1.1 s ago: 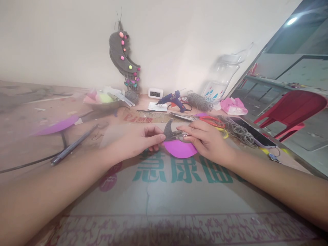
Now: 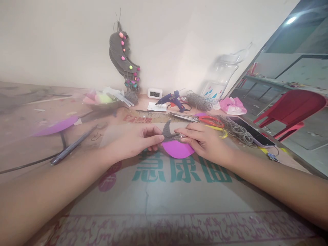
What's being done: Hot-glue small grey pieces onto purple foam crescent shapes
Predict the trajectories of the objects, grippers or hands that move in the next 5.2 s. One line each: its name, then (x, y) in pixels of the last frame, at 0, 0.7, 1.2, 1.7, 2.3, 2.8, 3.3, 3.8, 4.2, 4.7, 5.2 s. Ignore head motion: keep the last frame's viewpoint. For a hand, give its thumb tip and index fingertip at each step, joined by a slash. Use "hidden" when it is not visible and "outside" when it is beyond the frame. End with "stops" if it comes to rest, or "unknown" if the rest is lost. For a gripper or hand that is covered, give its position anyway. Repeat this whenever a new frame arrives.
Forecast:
small metal thread snips: (179, 136) (180, 135) (179, 138) (179, 137) (180, 134) (179, 136) (179, 137) (185, 126) (179, 136) (179, 137) (200, 108)
right hand: (183, 139)/(175, 133) (185, 138)/(177, 131) (183, 140)/(175, 133) (183, 139)/(174, 134) (185, 138)/(176, 130) (184, 139)/(175, 133) (183, 140)/(175, 134) (189, 131)/(182, 122) (185, 139)/(176, 132) (184, 139)/(175, 132) (201, 112)/(193, 110)

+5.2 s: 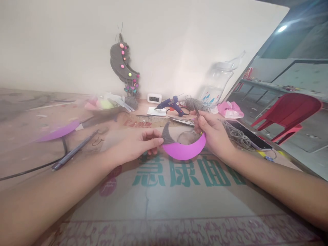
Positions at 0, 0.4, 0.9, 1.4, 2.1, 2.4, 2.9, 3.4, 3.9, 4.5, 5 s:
purple foam crescent with grey twine-wrapped tip: (180, 152) (183, 153) (186, 160) (187, 163) (175, 141) (176, 139) (177, 140) (177, 139) (182, 157) stops
small metal thread snips: (197, 113) (193, 119) (182, 134) (182, 135) (188, 128) (189, 126) (188, 126) (190, 122) (193, 117) (180, 138) (178, 139)
left hand: (165, 140)/(163, 145) (164, 139)/(162, 144) (166, 145)/(161, 150) (167, 148)/(162, 152) (163, 136)/(159, 140) (158, 138)/(161, 142) (160, 140)/(160, 146) (161, 138)/(157, 144) (163, 144)/(161, 150) (163, 145)/(159, 152) (164, 145)/(158, 153)
right hand: (198, 117)/(191, 115) (194, 120)/(188, 119) (183, 139)/(177, 131) (185, 137)/(179, 130) (180, 138)/(183, 139) (182, 136)/(184, 138) (181, 136)/(184, 138) (196, 120)/(188, 124) (198, 121)/(189, 110) (184, 143)/(177, 134) (183, 144)/(176, 136)

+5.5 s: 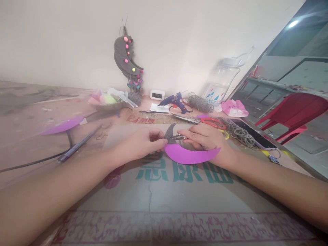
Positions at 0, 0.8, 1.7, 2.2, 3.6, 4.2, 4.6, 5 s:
purple foam crescent with grey twine-wrapped tip: (186, 156) (187, 156) (187, 158) (188, 154) (189, 160) (189, 167) (185, 162) (185, 161)
small metal thread snips: (180, 137) (180, 138) (178, 140) (186, 128) (187, 131) (184, 127) (184, 133) (182, 135)
left hand: (168, 142)/(160, 149) (168, 141)/(160, 148) (169, 143)/(160, 149) (168, 142)/(163, 148) (169, 145)/(164, 151) (173, 145)/(165, 152) (169, 139)/(164, 145) (169, 139)/(164, 145)
right hand: (186, 142)/(178, 135) (186, 142)/(179, 134) (184, 144)/(177, 137) (190, 134)/(183, 126) (189, 134)/(181, 127) (176, 132)/(180, 137) (187, 136)/(180, 130) (185, 138)/(180, 133)

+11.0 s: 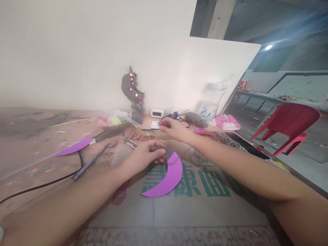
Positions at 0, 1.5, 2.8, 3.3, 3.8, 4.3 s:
purple foam crescent with grey twine-wrapped tip: (174, 174) (173, 164) (172, 170) stops
blue hot glue gun: (172, 116) (203, 126) (195, 155) (195, 155) (196, 153) (196, 152)
left hand: (167, 150)/(166, 149) (162, 144)/(157, 150) (162, 147)/(156, 153) (163, 146)/(157, 153) (164, 147)/(160, 151) (164, 147)/(161, 152)
right hand: (160, 128)/(159, 126) (195, 134)/(195, 135) (188, 161)/(193, 158) (187, 161)/(194, 159) (188, 158)/(193, 157) (188, 157)/(193, 155)

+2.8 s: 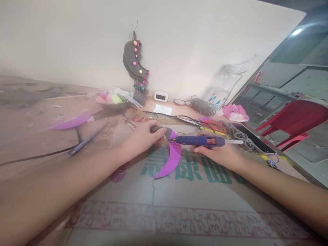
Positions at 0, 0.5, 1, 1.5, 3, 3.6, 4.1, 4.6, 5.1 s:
blue hot glue gun: (201, 141) (201, 142) (202, 139) (202, 138) (203, 134) (211, 101) (176, 102) stops
grey twine strand: (202, 142) (202, 142) (202, 142) (202, 142) (202, 142) (202, 142) (202, 142) (202, 142) (186, 133)
right hand: (192, 148)/(197, 145) (191, 148)/(198, 146) (192, 145)/(198, 144) (193, 144)/(198, 142) (196, 138)/(198, 136) (205, 107)/(200, 117) (175, 105)/(176, 107) (188, 111)/(185, 110) (183, 135)/(183, 133)

